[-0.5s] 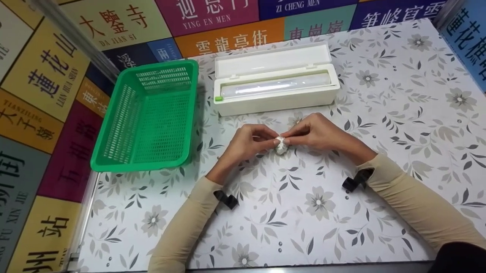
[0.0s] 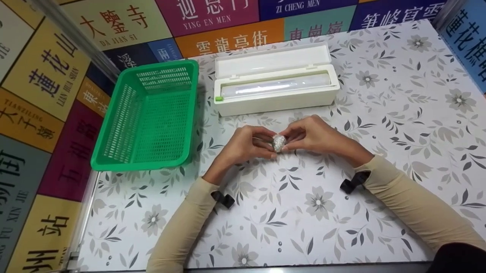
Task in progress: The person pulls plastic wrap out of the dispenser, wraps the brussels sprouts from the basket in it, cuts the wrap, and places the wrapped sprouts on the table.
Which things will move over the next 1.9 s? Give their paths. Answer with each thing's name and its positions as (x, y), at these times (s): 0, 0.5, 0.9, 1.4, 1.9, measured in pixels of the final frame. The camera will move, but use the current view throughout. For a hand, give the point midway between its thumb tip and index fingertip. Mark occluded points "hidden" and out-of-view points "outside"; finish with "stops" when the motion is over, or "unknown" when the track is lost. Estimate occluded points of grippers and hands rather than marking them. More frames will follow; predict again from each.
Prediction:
left hand: (282, 143) (282, 145) (282, 135) (281, 133) (281, 137)

